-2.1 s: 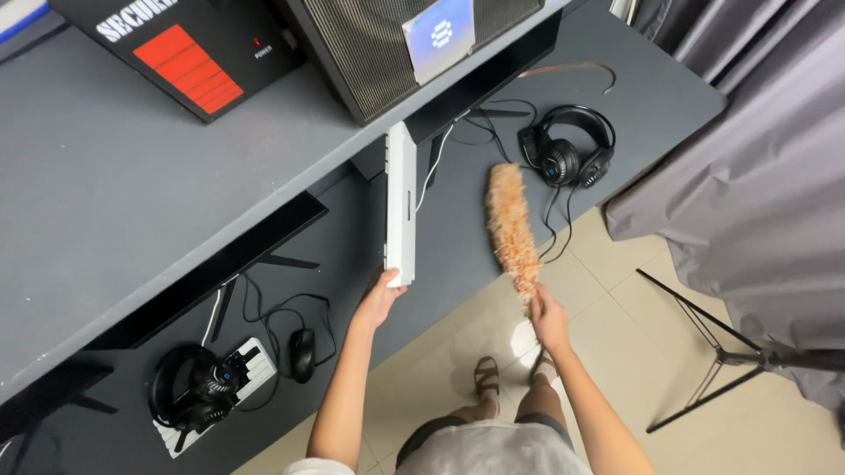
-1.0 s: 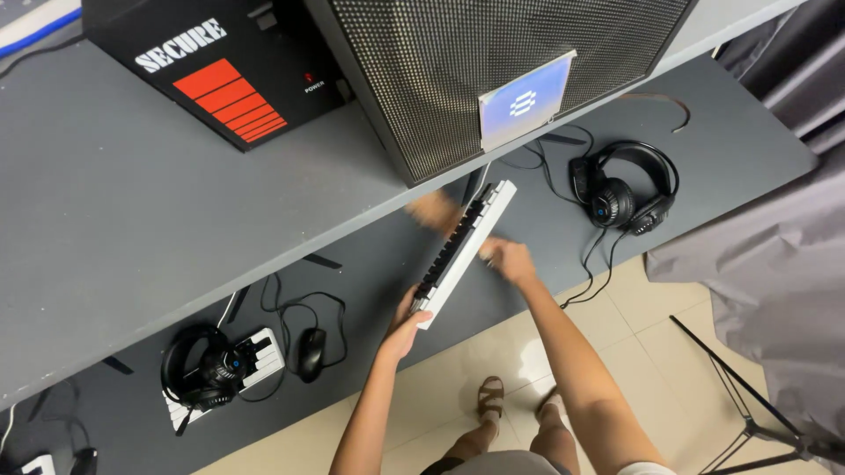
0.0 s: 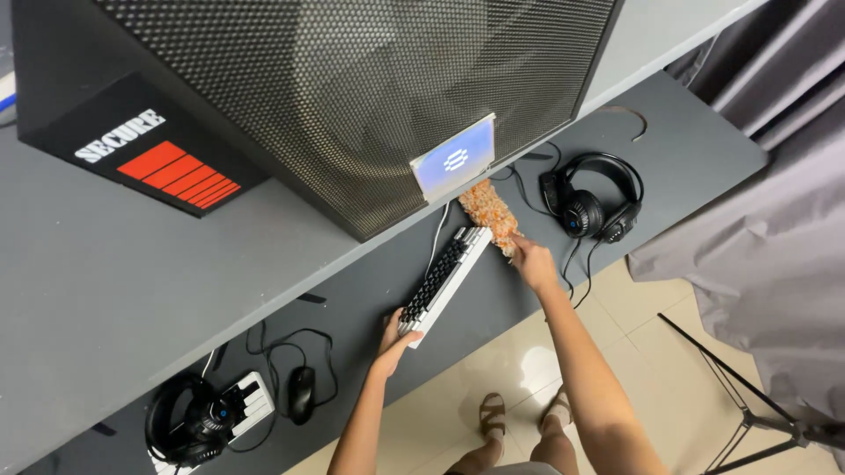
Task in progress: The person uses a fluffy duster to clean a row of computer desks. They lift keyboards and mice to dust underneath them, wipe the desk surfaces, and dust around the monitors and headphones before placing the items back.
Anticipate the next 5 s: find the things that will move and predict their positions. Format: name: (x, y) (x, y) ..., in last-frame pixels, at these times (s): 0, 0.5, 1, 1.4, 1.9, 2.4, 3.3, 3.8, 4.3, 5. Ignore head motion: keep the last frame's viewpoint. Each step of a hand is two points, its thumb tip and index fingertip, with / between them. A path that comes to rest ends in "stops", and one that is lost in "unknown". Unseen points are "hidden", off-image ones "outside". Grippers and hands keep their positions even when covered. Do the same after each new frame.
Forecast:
orange fluffy duster: (490, 215) (501, 219) (574, 241) (703, 235) (670, 267) (652, 213) (620, 234) (571, 292) (591, 258) (634, 227)
black headphones: (599, 198) (599, 198) (599, 198) (599, 198) (616, 188) (468, 249) (428, 278) stops
left hand: (421, 332)/(406, 306) (425, 341)/(400, 295) (439, 310)/(411, 279) (578, 254)/(576, 204) (613, 240)/(606, 197) (493, 285)/(454, 261) (544, 307)/(538, 293) (499, 274)/(496, 274) (556, 242)/(549, 228) (572, 214)/(541, 192)
right hand: (518, 247)/(512, 232) (523, 265)/(523, 251) (607, 327)/(608, 306) (725, 333)/(733, 312) (746, 351)/(743, 325) (712, 300)/(710, 279) (673, 300)/(668, 281) (647, 345)/(631, 327) (653, 313)/(642, 296) (690, 300)/(686, 280)

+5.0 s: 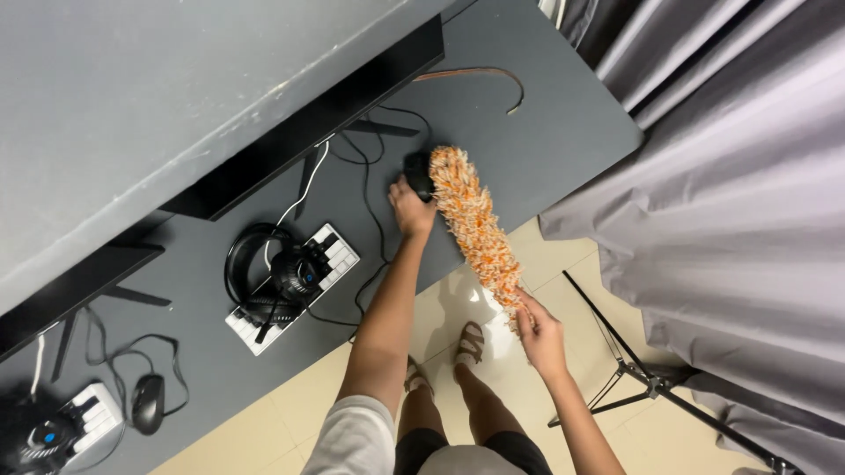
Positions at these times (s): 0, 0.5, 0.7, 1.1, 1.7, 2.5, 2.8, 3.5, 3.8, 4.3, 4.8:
orange fluffy duster: (475, 227) (485, 218) (477, 240) (388, 254) (471, 171) (508, 119) (544, 132) (498, 72) (574, 43) (559, 29) (538, 32)
black wired mouse: (419, 174) (402, 255) (392, 252) (350, 260) (365, 256) (391, 233) (395, 240) stops
left hand: (436, 197)/(401, 173) (414, 275)/(385, 256) (396, 268)/(379, 261) (348, 284)/(343, 267) (375, 267)/(350, 261) (429, 236)/(398, 216) (466, 221)/(451, 199) (482, 200)/(478, 182) (484, 207)/(482, 190) (505, 183)/(502, 161) (507, 186)/(505, 168)
right hand: (519, 309)/(518, 287) (534, 294)/(531, 273) (525, 313)/(520, 294) (448, 296)/(435, 280) (482, 243)/(485, 223) (513, 200)/(514, 174) (555, 203)/(545, 211) (549, 146)/(552, 114) (567, 109)/(567, 88) (569, 87)/(566, 75) (550, 101)/(549, 80)

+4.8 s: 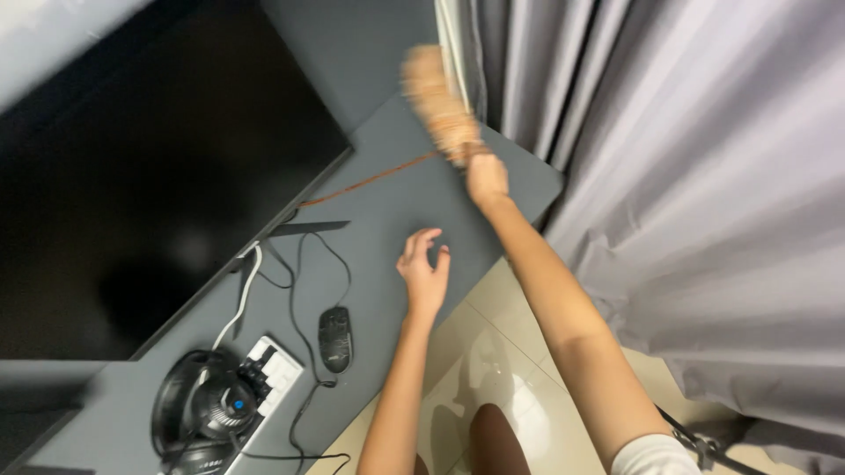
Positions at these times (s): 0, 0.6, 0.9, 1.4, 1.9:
orange fluffy duster: (441, 106) (402, 186) (564, 162) (606, 233) (498, 410)
left hand: (444, 248)/(436, 231) (429, 256)/(420, 237) (427, 273)/(420, 255) (419, 330)/(416, 313) (418, 430)/(419, 414)
right hand: (473, 161)/(466, 144) (469, 246)/(451, 220) (579, 250)/(575, 229) (607, 321)/(608, 301) (493, 448)/(499, 429)

